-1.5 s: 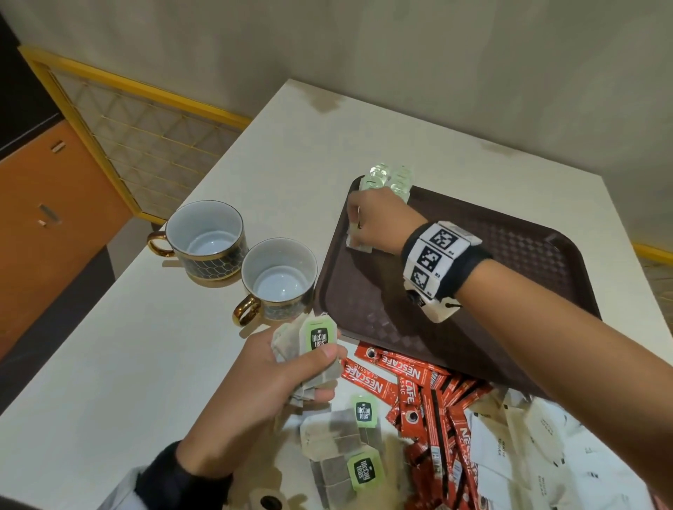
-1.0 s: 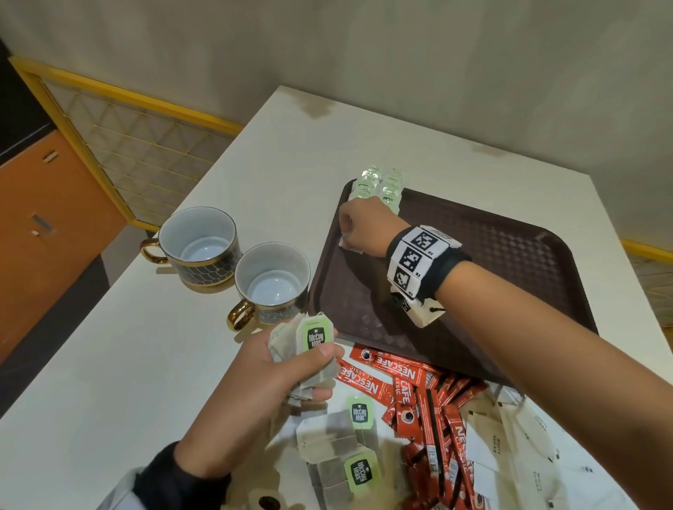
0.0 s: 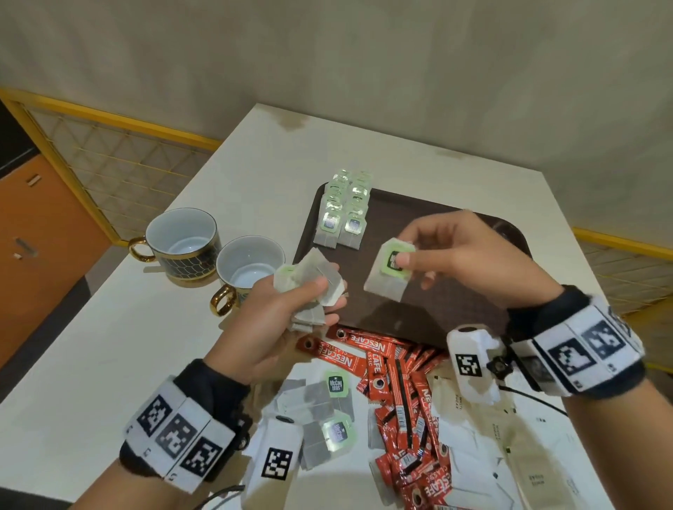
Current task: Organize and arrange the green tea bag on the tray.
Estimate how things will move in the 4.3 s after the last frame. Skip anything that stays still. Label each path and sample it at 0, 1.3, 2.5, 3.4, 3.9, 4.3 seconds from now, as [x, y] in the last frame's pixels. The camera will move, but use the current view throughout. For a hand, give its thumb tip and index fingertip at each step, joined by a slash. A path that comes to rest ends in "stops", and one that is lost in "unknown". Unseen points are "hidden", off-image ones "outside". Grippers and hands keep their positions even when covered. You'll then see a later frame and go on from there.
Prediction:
bunch of green tea bags: [310, 286] [290, 276] [274, 315] [246, 329] [245, 333] [254, 334]
green tea bag: [390, 270] [384, 281] [358, 241] [334, 246] [324, 236] [324, 236]
green tea bag: hidden [350, 285] hidden hidden [349, 238] [347, 240]
left hand: [325, 278]/[335, 267] [311, 260]/[323, 258] [301, 297]/[322, 292] [278, 293]/[301, 284] [278, 300]/[302, 292] [286, 303]/[308, 298]
right hand: [395, 259]/[391, 260] [380, 265]/[377, 266] [357, 233]/[362, 230] [336, 237]/[343, 233] [333, 227]/[347, 213] [348, 247]/[354, 232]

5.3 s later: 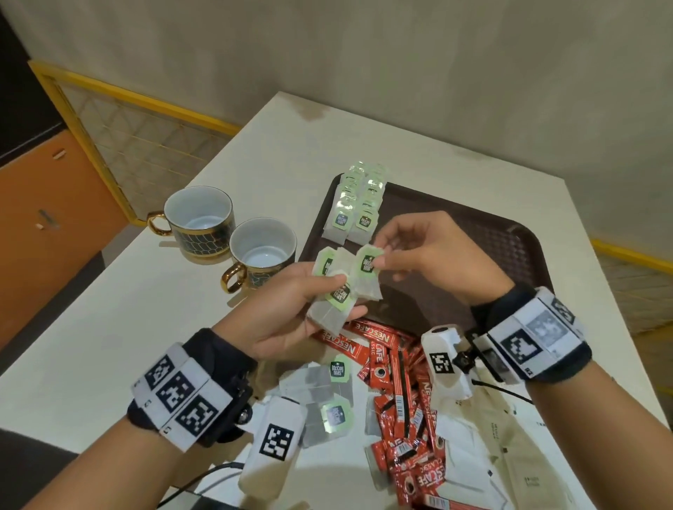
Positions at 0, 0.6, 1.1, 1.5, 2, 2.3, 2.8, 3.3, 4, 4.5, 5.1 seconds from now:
bunch of green tea bags: [332, 289] [296, 248] [300, 245] [305, 267] [300, 278] [296, 286] [302, 282] [300, 286] [302, 283] [333, 273] [347, 291]
green tea bag: [366, 272] [370, 290] [361, 251] [365, 237] [350, 235] [333, 232] stops
green tea bag: [334, 305] [333, 269] [348, 246] [353, 234] [357, 233] stops
left hand: [348, 279]/[364, 268] [334, 252]/[329, 244] [338, 245]/[334, 242] [341, 275]/[336, 268] [338, 290]/[334, 285] [328, 298]/[328, 292] [336, 294]/[335, 291] [335, 298]/[333, 293] [334, 294]/[332, 289] [343, 271]/[357, 264] [361, 257]/[390, 270]
right hand: [372, 263]/[374, 254] [380, 279]/[377, 272] [371, 239]/[372, 239] [369, 230]/[374, 229] [354, 224]/[359, 223] [345, 230]/[348, 225] [372, 214]/[373, 221] [373, 220]/[378, 206] [381, 199]/[385, 196] [349, 255]/[343, 244] [370, 311]/[359, 305]

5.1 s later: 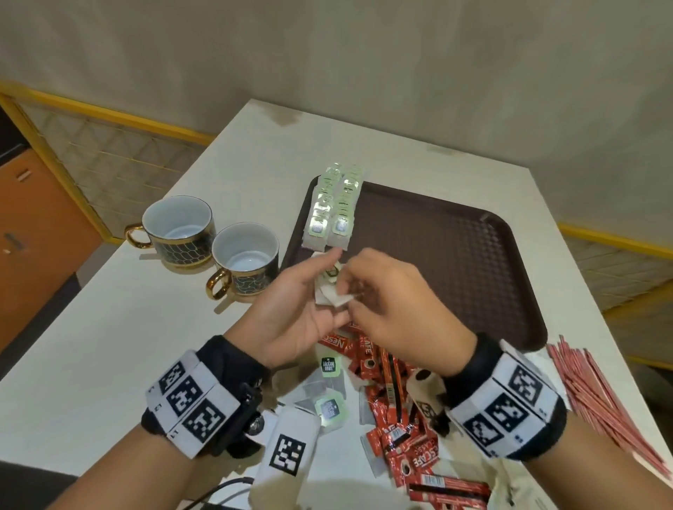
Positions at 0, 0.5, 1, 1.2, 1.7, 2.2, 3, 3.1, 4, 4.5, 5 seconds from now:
bunch of green tea bags: [331, 286] [355, 307] hidden hidden hidden hidden hidden hidden hidden hidden hidden
green tea bag: hidden [355, 304] [372, 263] [373, 272] [362, 295] [354, 266] [343, 236] [328, 247] [315, 243] stops
green tea bag: hidden hidden [334, 273] [327, 263] [349, 263] [346, 254] [341, 240] stops
left hand: [341, 252]/[371, 263] [371, 312]/[392, 301] [342, 266]/[359, 274] [325, 256]/[348, 257] [348, 254]/[374, 258] [355, 300]/[357, 282] [316, 299]/[319, 283] [321, 299]/[325, 286] [339, 310]/[340, 290] [318, 322]/[320, 309] [289, 379]/[284, 363]
right hand: [355, 303]/[343, 298] [349, 294]/[346, 281] [374, 255]/[366, 246] [380, 252]/[374, 252] [368, 270]/[366, 266] [358, 250]/[363, 247] [346, 218]/[347, 216] [330, 230]/[330, 227] [321, 253]/[327, 225] [316, 235]/[328, 216] [330, 402]/[323, 358]

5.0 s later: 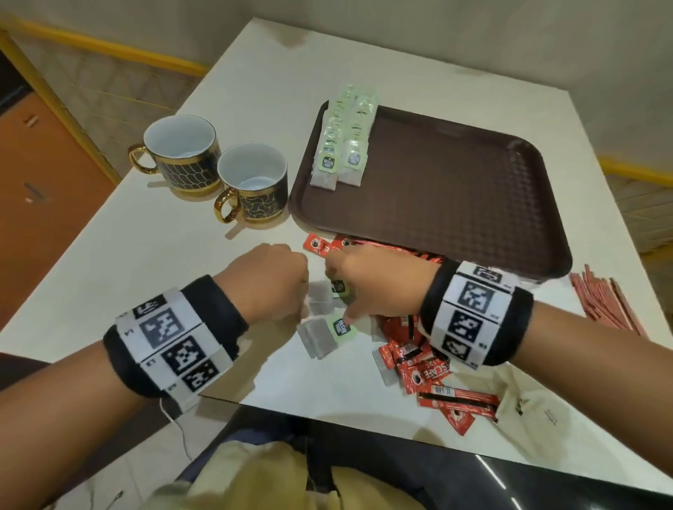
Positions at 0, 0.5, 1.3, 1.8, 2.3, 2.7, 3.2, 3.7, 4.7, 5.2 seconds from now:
green tea bag: [329, 291] [351, 272] [317, 308] [314, 176] [358, 172] [399, 141] [397, 138] hidden hidden hidden
green tea bag: [329, 332] [329, 332] [338, 328] [332, 211] [387, 187] [431, 162] [432, 156] [382, 198] hidden hidden
small bunch of green tea bags: [306, 305] [280, 261] [270, 218] [247, 190] [299, 196] [353, 200] [358, 196] [347, 205] [340, 195] [313, 213]
left hand: [302, 300]/[297, 285] [279, 278]/[278, 232] [278, 217]/[273, 207] [239, 171]/[261, 160] [315, 167]/[315, 168] [357, 173]/[383, 178] [365, 186]/[376, 186] [364, 185]/[383, 185] [355, 189]/[366, 183] [328, 202]/[337, 196]
right hand: [342, 320]/[336, 281] [344, 294]/[348, 256] [332, 308]/[334, 305] [334, 195]/[320, 181] [389, 177]/[385, 168] [428, 149]/[419, 135] [428, 143]/[424, 127] [376, 188]/[379, 175] [377, 202]/[376, 195] [379, 177]/[376, 171]

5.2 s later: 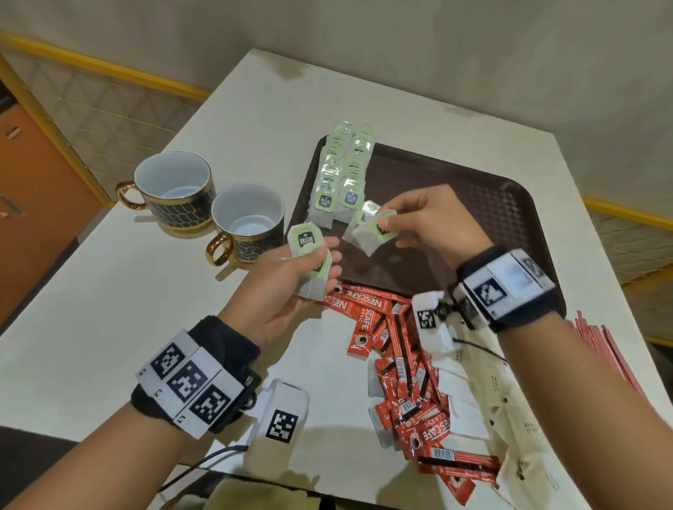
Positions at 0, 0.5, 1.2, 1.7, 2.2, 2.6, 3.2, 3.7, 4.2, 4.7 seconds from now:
small bunch of green tea bags: [310, 260] [301, 268] [296, 272] [291, 265] [293, 271] [296, 269] [293, 263] [292, 257] [309, 248] [330, 259]
green tea bag: [375, 231] [360, 211] [314, 218] [310, 221] [313, 216] [308, 216] [312, 209] [317, 209] stops
green tea bag: [360, 221] [347, 212] stops
green tea bag: hidden hidden hidden hidden hidden hidden hidden hidden [299, 223] [382, 188]
left hand: [326, 249]/[336, 242] [317, 259]/[329, 251] [306, 252]/[320, 248] [300, 243]/[316, 239] [303, 249]/[317, 247] [306, 248]/[322, 246] [304, 243]/[320, 241] [303, 237]/[317, 234] [314, 251]/[318, 232] [335, 255]/[348, 242]
right hand: [379, 223]/[376, 217] [362, 208]/[359, 204] [320, 214]/[315, 206] [310, 222]/[309, 205] [323, 226]/[330, 205] [316, 218]/[313, 212] [319, 212]/[323, 196] [368, 201]/[371, 198] [353, 188]/[365, 177] [386, 184]/[388, 178]

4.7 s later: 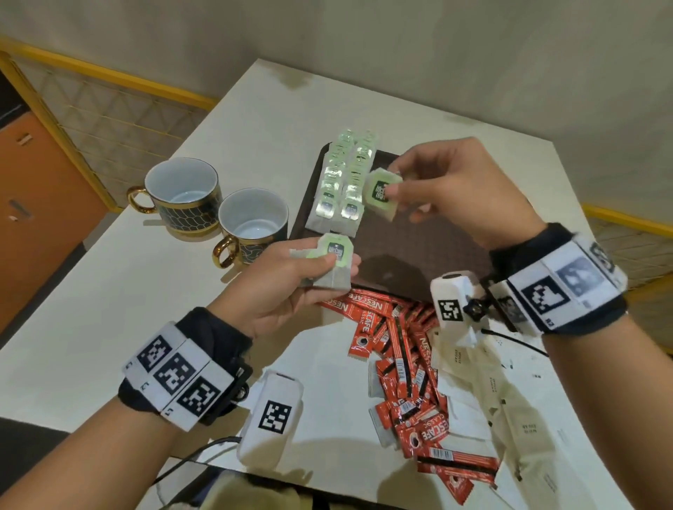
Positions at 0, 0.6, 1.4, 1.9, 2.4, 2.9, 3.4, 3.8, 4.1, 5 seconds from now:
small bunch of green tea bags: [332, 262] [328, 281] [277, 273] [292, 282] [299, 283] [297, 279] [314, 258] [352, 230] [350, 222] [358, 231]
green tea bag: [382, 193] [351, 256] [339, 214] [321, 217] [314, 225] [319, 217] stops
left hand: [337, 258]/[349, 246] [345, 257]/[358, 259] [287, 260]/[297, 247] [294, 260]/[307, 267] [298, 261]/[308, 267] [295, 268]/[304, 263] [318, 264]/[313, 243] [309, 279]/[308, 252] [292, 286]/[306, 264] [413, 434]/[393, 355]
right hand: [386, 190]/[388, 184] [360, 239]/[364, 238] [345, 200]/[349, 198] [331, 212]/[333, 206] [320, 220]/[318, 210] [350, 236]/[348, 227] [312, 222]/[324, 230] [360, 216]/[352, 211] [356, 210]/[349, 204] [410, 410]/[391, 352]

